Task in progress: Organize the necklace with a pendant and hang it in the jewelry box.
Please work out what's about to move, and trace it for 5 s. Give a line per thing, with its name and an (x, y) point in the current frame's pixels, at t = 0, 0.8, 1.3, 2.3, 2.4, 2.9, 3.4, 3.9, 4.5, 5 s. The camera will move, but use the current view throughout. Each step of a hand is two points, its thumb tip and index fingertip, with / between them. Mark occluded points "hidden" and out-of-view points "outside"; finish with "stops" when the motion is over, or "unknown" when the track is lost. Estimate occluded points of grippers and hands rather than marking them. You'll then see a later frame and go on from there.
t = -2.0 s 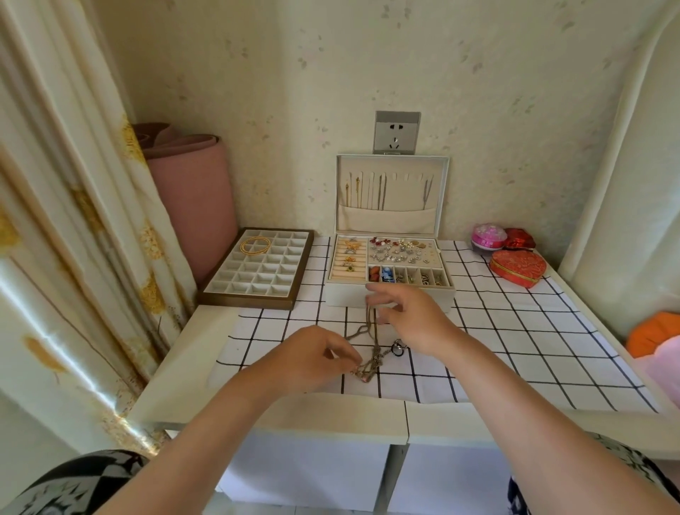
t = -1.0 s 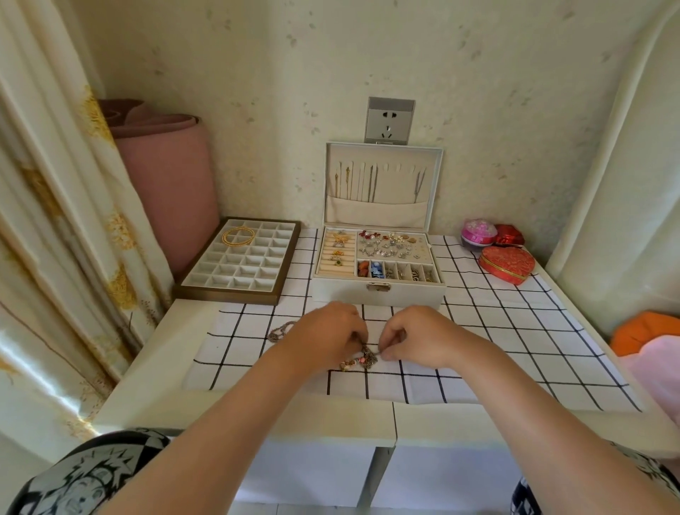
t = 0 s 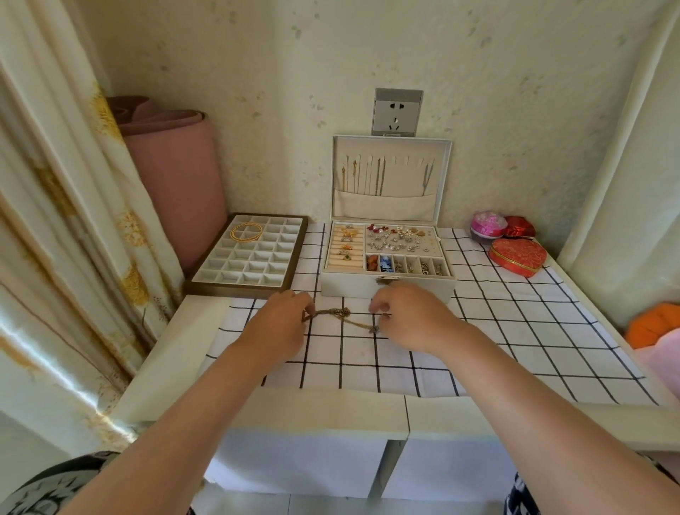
plain silver chain necklace: (319, 314) (320, 329) (319, 304) (317, 293) (319, 294) (317, 296) (315, 297) (319, 298) (314, 292) (308, 296)
tangled bunch of pendant necklaces: (359, 322) (331, 331) (326, 308) (324, 296) (324, 297) (329, 309) (328, 307) (330, 312) (325, 296) (350, 312)
left hand: (300, 319)/(314, 308) (321, 325)/(326, 316) (317, 305)/(323, 307) (315, 292)/(324, 298) (317, 293)/(324, 299) (315, 291)/(321, 298) (314, 291)/(319, 298) (318, 292)/(321, 298) (310, 283)/(315, 294) (303, 288)/(306, 299)
right hand: (380, 317)/(369, 309) (336, 332)/(333, 328) (332, 300)/(327, 305) (331, 295)/(324, 293) (327, 294)/(324, 294) (322, 293)/(321, 298) (320, 293)/(317, 297) (327, 298)/(321, 303) (329, 291)/(325, 300) (336, 279)/(337, 283)

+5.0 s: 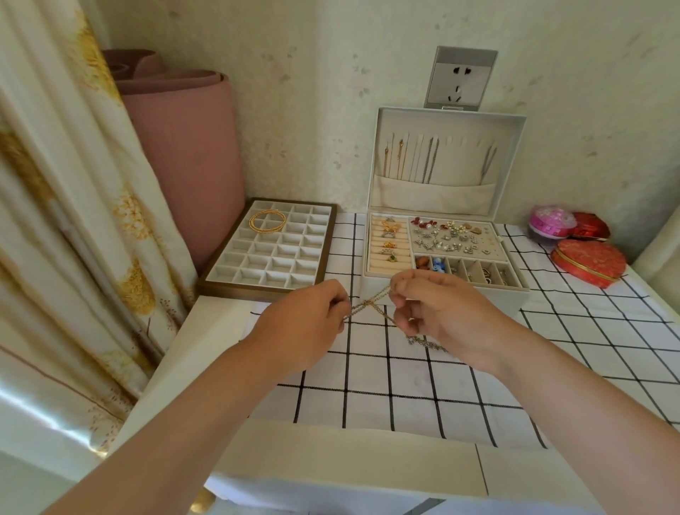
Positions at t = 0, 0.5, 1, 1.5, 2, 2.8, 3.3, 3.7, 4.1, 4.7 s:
plain silver chain necklace: (354, 310) (378, 296) (379, 325) (402, 341) (482, 359) (456, 338) (339, 367) (353, 371) (373, 365) (475, 349)
tangled bunch of pendant necklaces: (409, 334) (390, 302) (424, 346) (442, 348) (485, 356) (476, 334) (494, 369) (467, 375) (498, 361) (498, 361)
left hand: (344, 297)/(348, 312) (370, 295)/(373, 320) (364, 318)/(370, 346) (384, 327)/(381, 354) (464, 346)/(457, 371) (430, 325)/(428, 348) (361, 307)/(356, 324) (406, 311)/(417, 334) (423, 301)/(434, 322) (451, 225)/(454, 246)
right hand: (390, 290)/(392, 296) (418, 277)/(416, 281) (421, 280)/(417, 289) (474, 301)/(462, 289) (538, 354)/(511, 336) (549, 282)/(544, 287) (510, 302)/(498, 306) (467, 336)/(450, 319) (443, 309)/(438, 315) (495, 224)/(481, 241)

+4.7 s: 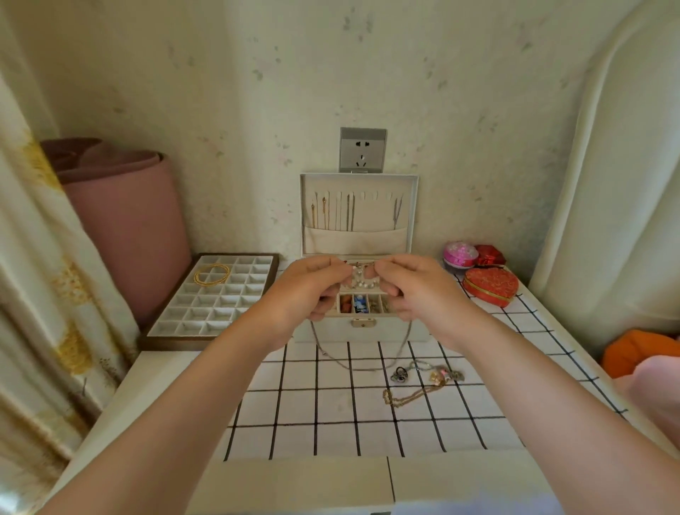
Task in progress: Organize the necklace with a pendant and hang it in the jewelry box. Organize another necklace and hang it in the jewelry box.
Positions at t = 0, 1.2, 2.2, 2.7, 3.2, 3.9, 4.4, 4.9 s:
plain silver chain necklace: (359, 368) (360, 253) (370, 220) (366, 225) (362, 210) stops
tangled bunch of pendant necklaces: (427, 381) (427, 381) (427, 381) (427, 381) (427, 381) (427, 381) (419, 380) (394, 367)
left hand: (345, 269)/(345, 286) (356, 198)/(360, 213) (346, 235)/(358, 229) (349, 235)/(352, 226) (348, 236)/(351, 231) (370, 248)/(376, 238) (411, 366)/(419, 360) (324, 362)/(326, 355)
right hand: (379, 266)/(367, 281) (372, 187)/(374, 193) (376, 251)/(382, 254) (364, 209)/(364, 209) (363, 227)/(358, 221) (378, 248)/(370, 243) (431, 366)/(420, 359) (405, 370)/(408, 345)

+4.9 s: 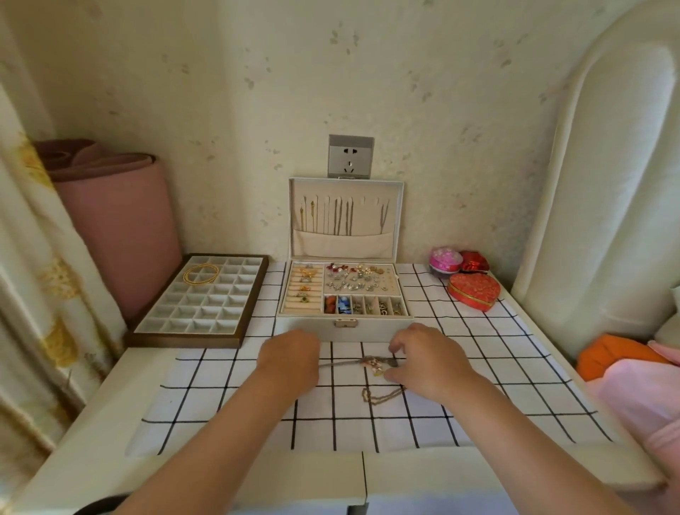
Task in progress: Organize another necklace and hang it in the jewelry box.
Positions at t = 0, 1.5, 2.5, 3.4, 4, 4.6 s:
tangled bunch of pendant necklaces: (377, 368) (344, 374) (350, 356) (339, 349) (339, 348) (321, 357)
left hand: (306, 361)/(309, 355) (330, 362)/(336, 352) (316, 336)/(324, 342) (318, 321)/(328, 334) stops
right hand: (384, 370)/(389, 346) (336, 361)/(325, 362) (339, 335)/(331, 334) (338, 321)/(328, 331) (338, 346)/(338, 337) (327, 349)/(320, 341)

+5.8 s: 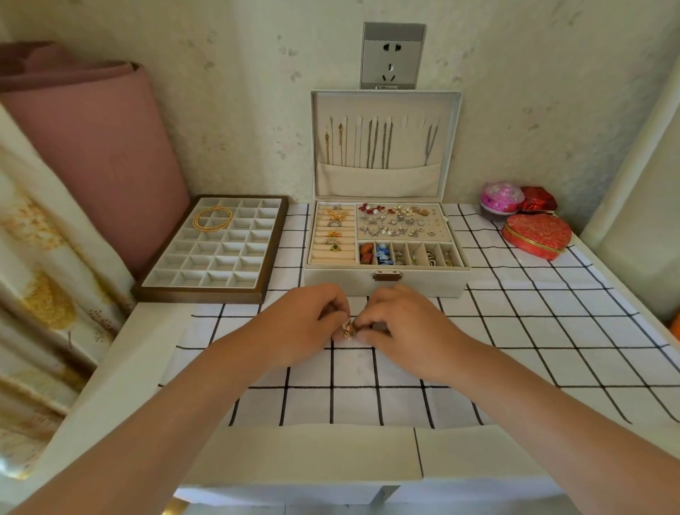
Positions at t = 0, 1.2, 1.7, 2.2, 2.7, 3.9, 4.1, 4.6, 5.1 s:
tangled bunch of pendant necklaces: (350, 328) (358, 300) (363, 308) (365, 324) (357, 310) (359, 309) (360, 319) (364, 317) (369, 316)
left hand: (345, 312)/(351, 319) (354, 303)/(352, 313) (352, 311)/(363, 317) (351, 303)/(364, 301) (354, 292)/(358, 292) (351, 302)/(359, 310) (348, 299)/(357, 309) (335, 297)/(345, 308) (347, 293)/(355, 302)
right hand: (353, 331)/(348, 328) (378, 299)/(376, 298) (378, 298)/(370, 297) (355, 296)/(350, 320) (343, 325)/(346, 323) (350, 325)/(360, 308) (358, 311)/(354, 303) (376, 293)/(365, 296) (366, 294)/(366, 301)

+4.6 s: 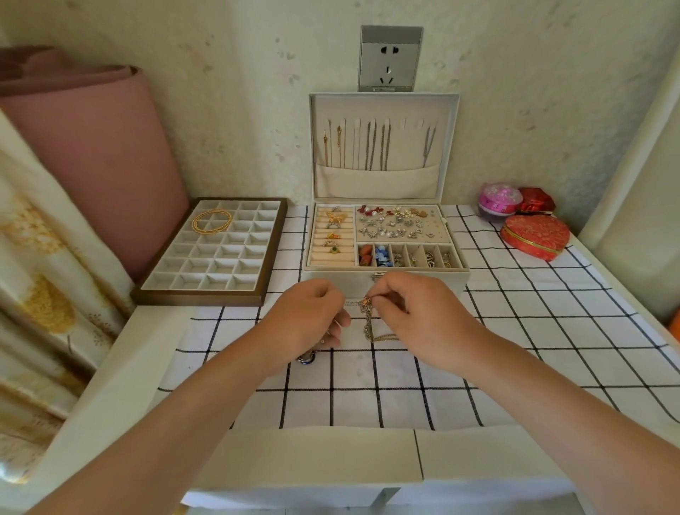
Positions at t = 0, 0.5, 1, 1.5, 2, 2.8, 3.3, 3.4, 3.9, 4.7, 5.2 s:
tangled bunch of pendant necklaces: (363, 319) (369, 318) (375, 321) (377, 316) (372, 311) (368, 310) (366, 313) (366, 317) (368, 316) (358, 313) (371, 317)
left hand: (335, 299)/(345, 311) (346, 296)/(354, 304) (362, 311)/(371, 314) (374, 306)/(381, 310) (364, 295)/(373, 305) (355, 286)/(352, 280) (364, 301)/(370, 287) (366, 299)/(369, 297) (346, 291)/(363, 287) (352, 295)/(362, 296) (340, 294)/(359, 295)
right hand: (375, 295)/(365, 298) (366, 296)/(366, 303) (376, 281)/(395, 317) (372, 287)/(376, 303) (376, 288)/(373, 284) (373, 298)/(369, 286) (370, 303)/(368, 291) (372, 299)/(371, 286) (374, 290)/(371, 273) (363, 318)/(358, 307) (372, 306)/(365, 314)

